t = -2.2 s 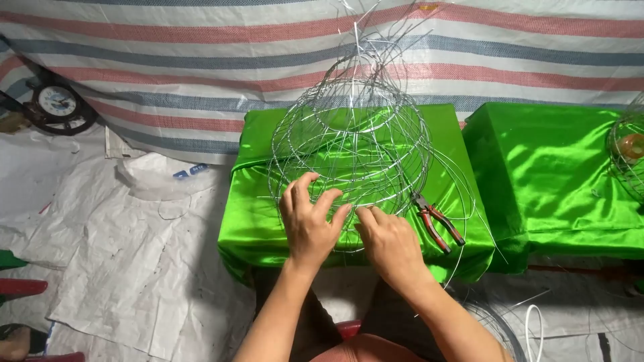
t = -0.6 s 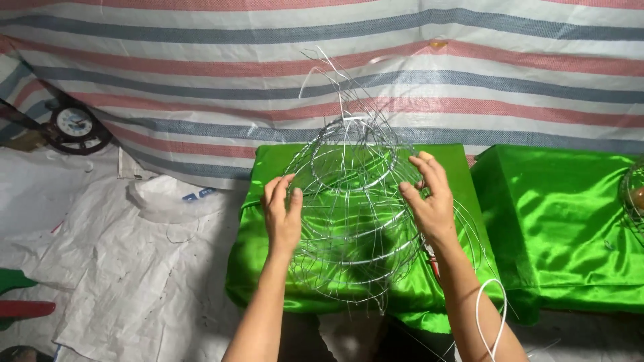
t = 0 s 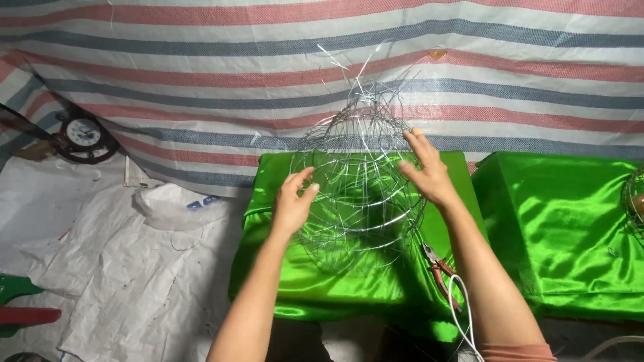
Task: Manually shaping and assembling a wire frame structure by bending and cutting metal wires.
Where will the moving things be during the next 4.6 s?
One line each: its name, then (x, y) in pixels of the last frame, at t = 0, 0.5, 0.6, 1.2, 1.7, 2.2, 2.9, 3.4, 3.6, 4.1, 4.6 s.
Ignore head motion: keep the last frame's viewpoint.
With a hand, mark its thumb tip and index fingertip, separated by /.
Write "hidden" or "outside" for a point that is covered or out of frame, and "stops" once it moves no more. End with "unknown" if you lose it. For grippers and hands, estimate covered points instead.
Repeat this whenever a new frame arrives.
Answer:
left hand: (319, 188)/(315, 171) (313, 176)/(299, 160) (313, 176)/(299, 161) (286, 181)/(292, 169) (308, 239)/(304, 216) (296, 212)/(299, 193) (282, 228)/(281, 221) (286, 209)/(296, 209) (300, 224)/(311, 219) (326, 272)/(327, 258) (315, 270)/(317, 255)
right hand: (395, 160)/(403, 131) (372, 182)/(396, 141) (370, 181)/(395, 140) (424, 147)/(424, 132) (412, 125)/(401, 126) (411, 172)/(416, 148) (407, 197)/(412, 179) (408, 182)/(411, 168) (426, 158)/(424, 150) (420, 148)/(420, 142) (422, 167)/(427, 151)

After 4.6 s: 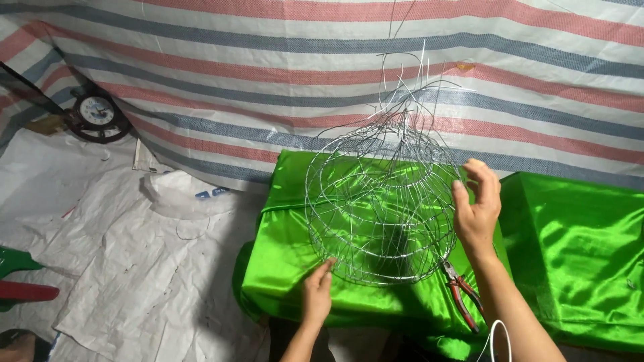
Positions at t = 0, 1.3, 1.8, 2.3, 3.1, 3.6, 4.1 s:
left hand: (330, 274)/(332, 259) (375, 249)/(377, 226) (392, 242)/(375, 258) (397, 239)/(379, 253) (323, 295)/(328, 291) (330, 308)/(331, 294) (353, 282)/(347, 261)
right hand: (459, 182)/(465, 167) (400, 254)/(408, 237) (362, 282)/(344, 269) (358, 286)/(346, 264) (417, 307)/(421, 293) (392, 355)/(387, 346) (390, 277)/(389, 274)

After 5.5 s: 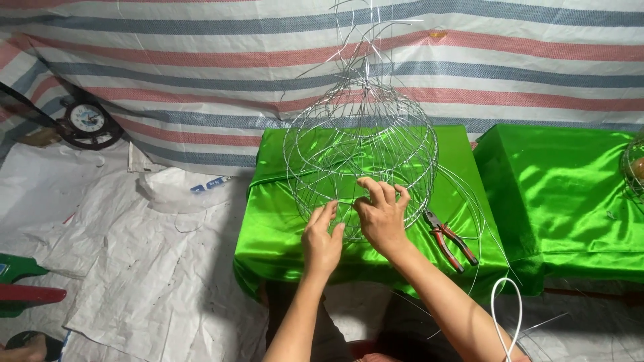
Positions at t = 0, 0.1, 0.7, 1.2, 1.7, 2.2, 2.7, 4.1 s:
silver wire cage frame: (361, 161) (361, 162) (358, 162) (358, 162) (358, 162) (356, 162) (361, 160) (374, 142)
left hand: (341, 225)/(336, 201) (337, 229)/(331, 207) (343, 324)/(346, 312) (351, 297)/(355, 286) (365, 266)/(357, 241) (369, 259)/(362, 235) (347, 200)/(347, 195) (338, 35)/outside
right hand: (357, 200)/(363, 211) (355, 205)/(361, 213) (376, 307)/(371, 297) (378, 275)/(373, 271) (384, 241)/(378, 238) (378, 244)/(374, 241) (401, 262)/(395, 254) (415, 276)/(411, 267)

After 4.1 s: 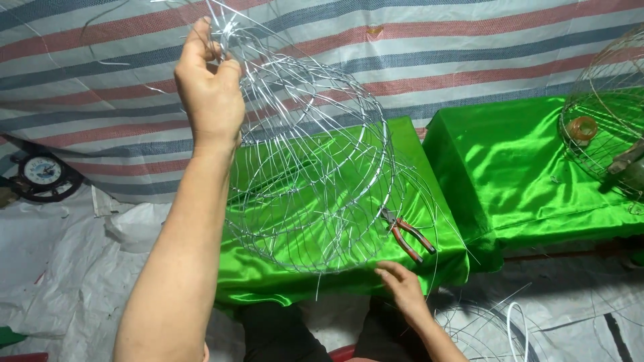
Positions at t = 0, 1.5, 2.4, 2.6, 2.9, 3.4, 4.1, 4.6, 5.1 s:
silver wire cage frame: (297, 156) (286, 183) stops
left hand: (230, 60)/(205, 19) (261, 236)/(257, 224) (328, 290)/(327, 275) (325, 288)/(323, 275) (313, 279)/(310, 263) (313, 279)/(310, 262) (314, 282)/(311, 266) (327, 289)/(326, 273) (326, 285)/(323, 270)
right hand: (380, 273)/(376, 265) (362, 287)/(359, 269) (338, 262)/(329, 256) (335, 256)/(323, 253) (333, 250)/(320, 250) (334, 250)/(323, 246) (342, 273)/(338, 260) (348, 257)/(345, 249) (339, 264)/(334, 255)

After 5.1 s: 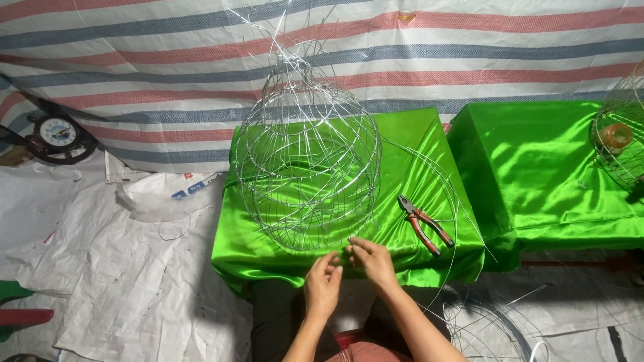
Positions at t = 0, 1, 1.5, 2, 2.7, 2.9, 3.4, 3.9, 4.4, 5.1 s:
left hand: (339, 268)/(338, 253) (333, 249)/(338, 245) (326, 249)/(332, 246) (331, 250)/(332, 245) (338, 261)/(337, 250) (335, 264)/(329, 256) (334, 261)/(322, 248) (321, 257)/(312, 252) (328, 250)/(321, 242) (330, 248)/(322, 253)
right hand: (354, 249)/(349, 239) (344, 255)/(342, 246) (341, 255)/(341, 239) (340, 257)/(340, 241) (345, 243)/(347, 255) (345, 241)/(346, 253) (340, 244)/(346, 253) (348, 252)/(351, 241) (341, 244)/(342, 238) (341, 244)/(348, 240)

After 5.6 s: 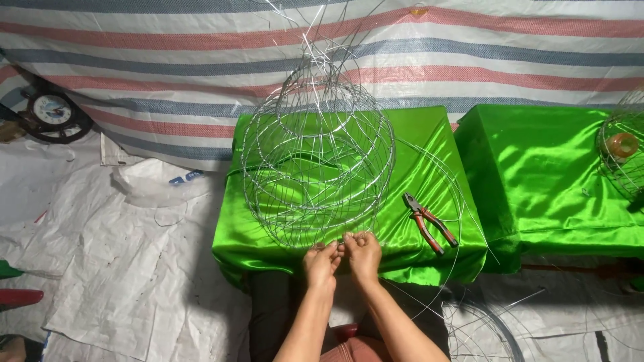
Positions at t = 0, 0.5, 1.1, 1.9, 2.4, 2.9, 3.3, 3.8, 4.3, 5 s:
left hand: (336, 242)/(327, 246) (333, 261)/(328, 250) (344, 243)/(335, 245) (334, 243)/(335, 247) (344, 247)/(333, 248) (316, 254)/(321, 248) (317, 247)/(322, 243) (318, 241)/(327, 240) (322, 260)/(325, 250) (334, 255)/(334, 252)
right hand: (346, 236)/(352, 235) (354, 257)/(350, 253) (346, 258)/(342, 255) (355, 249)/(342, 239) (357, 251)/(346, 238) (347, 271)/(350, 251) (346, 273)/(344, 261) (326, 250)/(325, 237) (323, 238)/(333, 240) (330, 233)/(335, 240)

